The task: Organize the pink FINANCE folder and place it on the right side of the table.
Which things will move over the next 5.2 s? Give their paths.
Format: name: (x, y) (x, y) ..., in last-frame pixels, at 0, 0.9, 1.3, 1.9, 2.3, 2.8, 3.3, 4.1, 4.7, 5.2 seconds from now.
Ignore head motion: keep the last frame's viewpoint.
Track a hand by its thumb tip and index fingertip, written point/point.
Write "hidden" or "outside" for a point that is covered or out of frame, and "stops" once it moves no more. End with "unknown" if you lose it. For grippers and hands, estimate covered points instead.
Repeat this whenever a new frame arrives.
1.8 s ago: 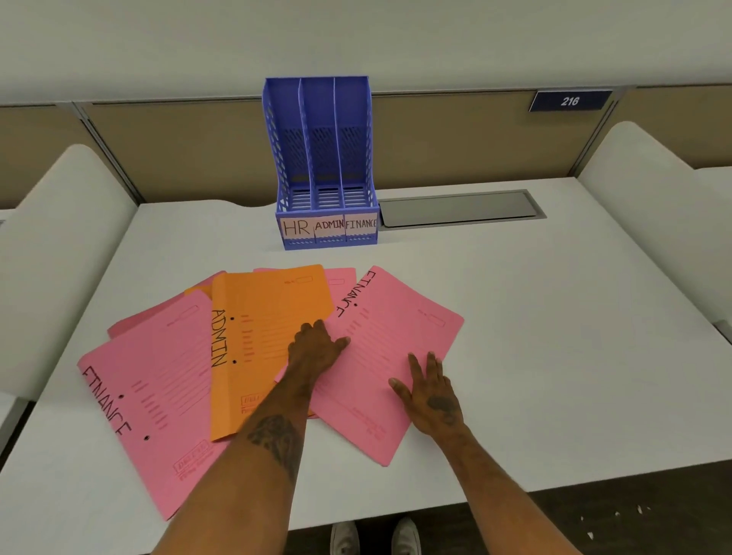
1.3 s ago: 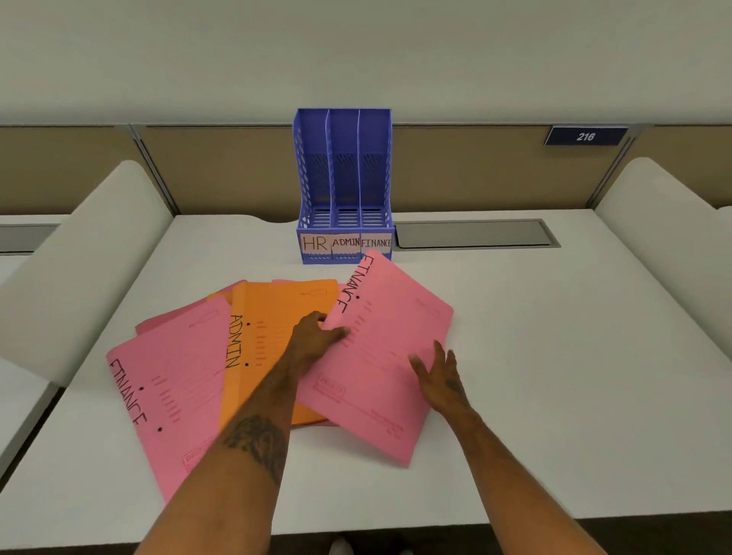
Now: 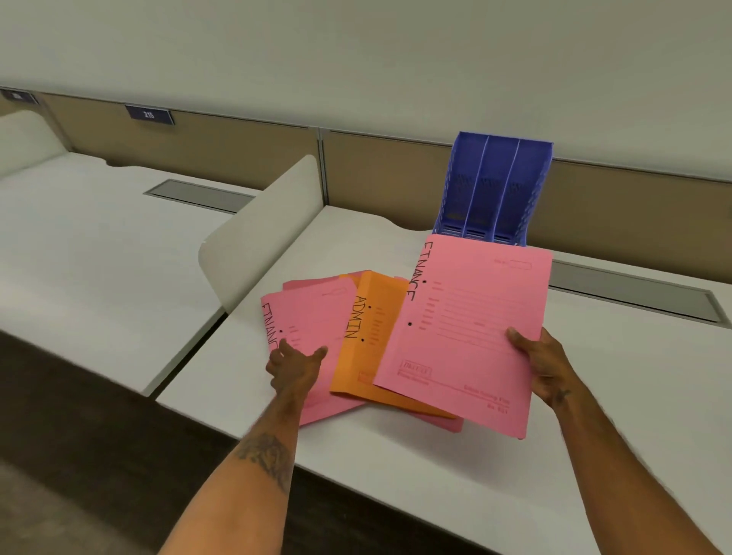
pink FINANCE folder: (469, 328) (460, 345) (479, 347) (524, 354) (552, 373) hidden hidden hidden hidden hidden
pink FINANCE folder: (315, 341) (305, 325) (298, 265) (410, 313) (460, 324) (484, 336) (581, 366) (717, 450) (721, 463) (729, 458)
left hand: (326, 348)/(280, 344) (280, 323)/(276, 316) (272, 242)/(264, 228) (365, 273)/(366, 283) (404, 288)/(412, 293) (430, 305)/(437, 279) (529, 331)/(531, 320) (676, 421)/(661, 412) (695, 427)/(678, 424) (657, 398)/(633, 350)
right hand: (505, 331)/(506, 319) (498, 351)/(504, 340) (521, 354)/(526, 341) (534, 338)/(529, 326) (557, 331)/(525, 326) (575, 338)/(545, 331) (682, 371)/(657, 373) outside outside outside

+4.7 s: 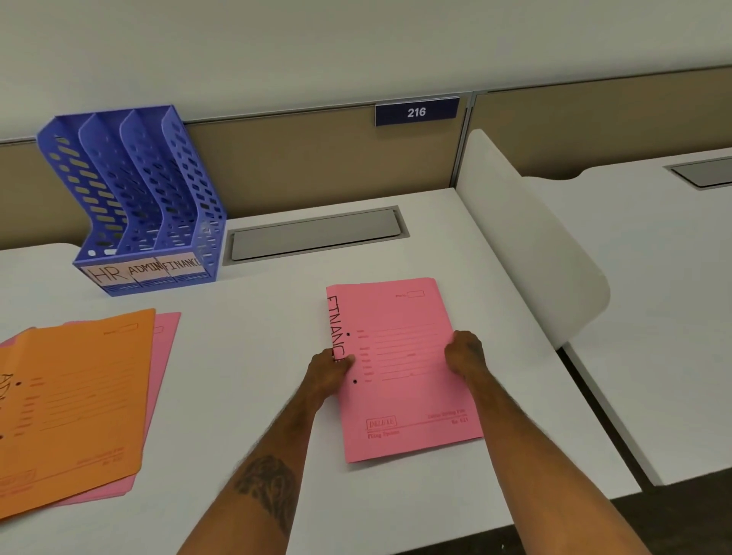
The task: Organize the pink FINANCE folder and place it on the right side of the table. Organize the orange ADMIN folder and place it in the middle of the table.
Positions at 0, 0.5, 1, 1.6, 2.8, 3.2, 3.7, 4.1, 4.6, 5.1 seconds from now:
orange ADMIN folder: (71, 406) (71, 406) (71, 406) (71, 406) (71, 406) (73, 404) (44, 367) (54, 347) (85, 361) (74, 354)
left hand: (351, 356)/(351, 354) (306, 351)/(279, 312) (201, 376)/(168, 336) outside (16, 426)/outside outside outside outside outside outside
right hand: (457, 348)/(455, 347) (387, 328)/(411, 296) (289, 340)/(318, 299) (83, 409)/(144, 347) (69, 424)/(115, 381) (67, 430)/(117, 387) (46, 352)/(115, 337) (45, 335)/(79, 320) (80, 349)/(107, 335) (65, 345)/(99, 330)

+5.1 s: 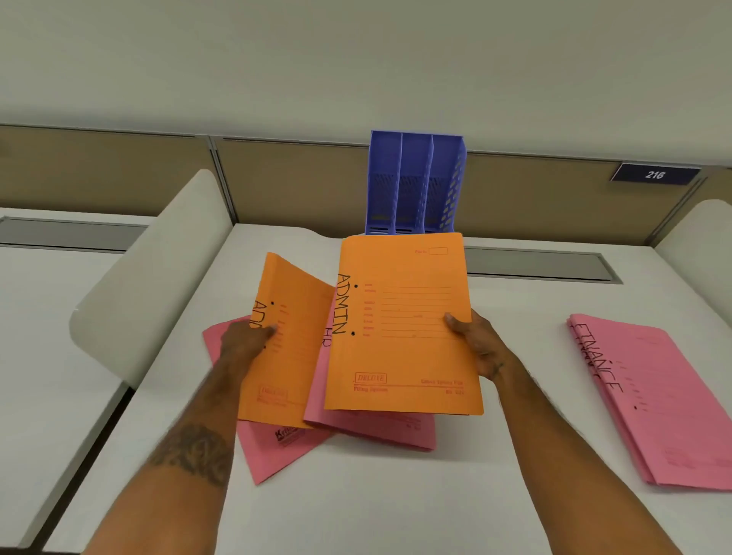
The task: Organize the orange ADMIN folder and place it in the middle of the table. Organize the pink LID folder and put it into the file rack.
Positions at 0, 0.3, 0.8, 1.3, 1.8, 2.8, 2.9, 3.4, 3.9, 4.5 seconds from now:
orange ADMIN folder: (405, 323) (408, 316) (431, 309) (454, 325) hidden hidden hidden hidden hidden hidden
orange ADMIN folder: (292, 343) (259, 288) (328, 293) (382, 313) (458, 330) (527, 389) (527, 388) (525, 387) (525, 381) (525, 381)
left hand: (276, 325)/(270, 329) (232, 264)/(221, 266) (287, 272)/(284, 272) (337, 290)/(335, 278) (418, 305)/(405, 287) (490, 376)/(471, 366) (490, 375)/(468, 368) (487, 373)/(458, 354) (403, 368)/(377, 326) (347, 367)/(320, 340)
right hand: (443, 313)/(442, 307) (446, 309)/(445, 303) (434, 296)/(432, 291) (458, 295)/(429, 300) (511, 317)/(499, 317) (565, 379)/(569, 376) (565, 380)/(571, 378) (565, 376)/(576, 368) (452, 355)/(465, 319) (394, 372)/(414, 357)

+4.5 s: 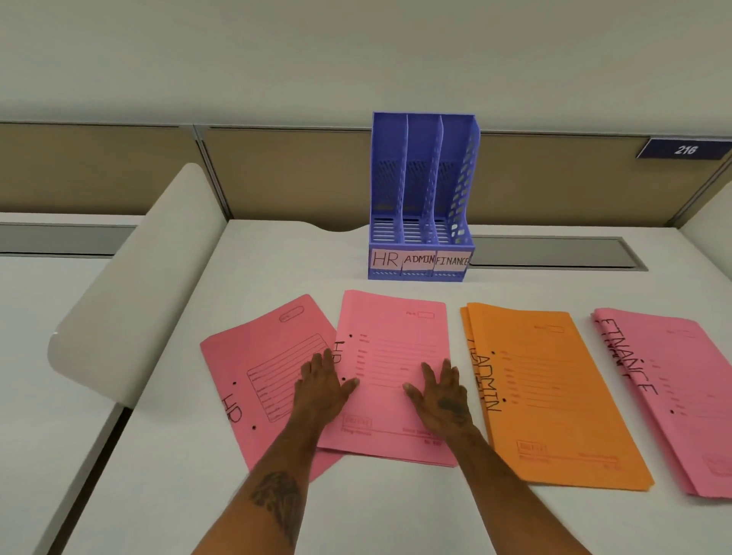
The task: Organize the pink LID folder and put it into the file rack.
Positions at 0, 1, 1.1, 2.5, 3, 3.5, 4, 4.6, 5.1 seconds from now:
light pink HR folder: (391, 373) (320, 376) (310, 384) (389, 384) (390, 388) (396, 388) (403, 296) (426, 213) (411, 177)
darker pink HR folder: (274, 380) (274, 380) (222, 382) (389, 479) (399, 381) stops
left hand: (356, 379)/(326, 350) (267, 375)/(261, 378) (257, 387)/(252, 392) (339, 372)/(335, 362) (347, 382)/(333, 381) (366, 382)/(346, 366) (387, 312)/(371, 304) (435, 281)/(400, 259) (397, 310)/(369, 245)
right hand: (408, 383)/(428, 363) (359, 355)/(368, 345) (349, 358)/(358, 347) (429, 391)/(451, 385) (427, 391)/(455, 378) (422, 385)/(443, 379) (380, 237)/(417, 225) (433, 158)/(450, 138) (415, 91)/(435, 68)

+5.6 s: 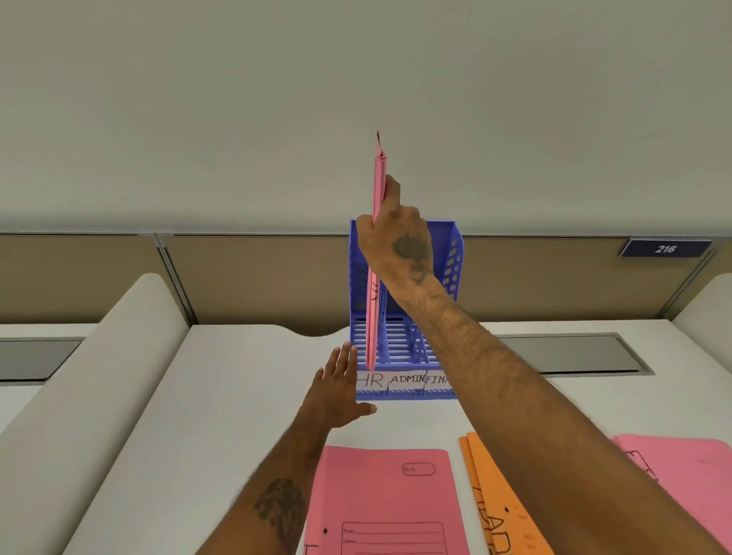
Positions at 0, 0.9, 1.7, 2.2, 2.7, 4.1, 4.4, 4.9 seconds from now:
light pink HR folder: (375, 266) (354, 284) (358, 295) (392, 296) stops
darker pink HR folder: (387, 515) (387, 515) (387, 515) (387, 515) (387, 515) (393, 457) (406, 388) (449, 307)
left hand: (377, 403)/(356, 346) (372, 410)/(351, 356) (362, 414)/(336, 359) (353, 472)/(322, 408) outside/(315, 513) outside/(367, 526) (405, 489)/(383, 450) (448, 378)/(430, 344)
right hand: (373, 211)/(390, 180) (351, 274)/(367, 246) (344, 307)/(377, 278) (375, 348)/(410, 311) (403, 496)/(430, 459) (455, 527)/(481, 493) (472, 438)/(490, 403) (452, 279)/(475, 269)

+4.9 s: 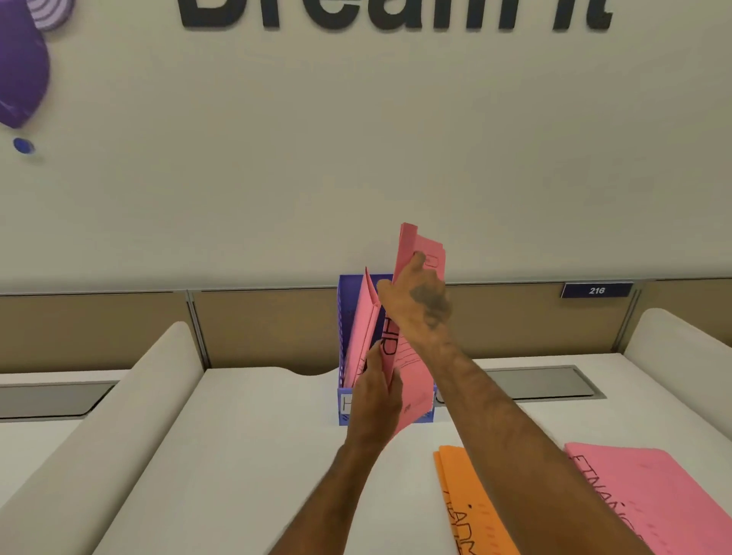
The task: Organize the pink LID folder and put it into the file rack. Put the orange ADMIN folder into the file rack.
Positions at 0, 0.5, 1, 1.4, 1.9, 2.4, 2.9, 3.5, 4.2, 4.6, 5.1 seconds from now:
light pink HR folder: (363, 326) (363, 326) (361, 316) (342, 316) (341, 320) (338, 318) (338, 319) (338, 329) stops
darker pink HR folder: (412, 332) (419, 321) (402, 290) (375, 281) (360, 273) (356, 301) (357, 317) (353, 328) stops
left hand: (395, 366)/(385, 345) (403, 330)/(398, 312) (372, 332)/(367, 294) (356, 338)/(345, 297) (351, 340)/(340, 297) (353, 332)/(340, 299) (345, 332)/(335, 300) (328, 347)/(322, 306) (379, 451)/(358, 402) (460, 507)/(425, 453) outside/(467, 507)
right hand: (392, 297)/(408, 291) (414, 264)/(431, 249) (398, 231)/(416, 216) (369, 230)/(388, 216) (356, 233)/(370, 217) (347, 278)/(359, 263) (345, 310)/(359, 300) (354, 341)/(372, 313) (429, 454)/(448, 415) (513, 526)/(524, 479) outside/(573, 524)

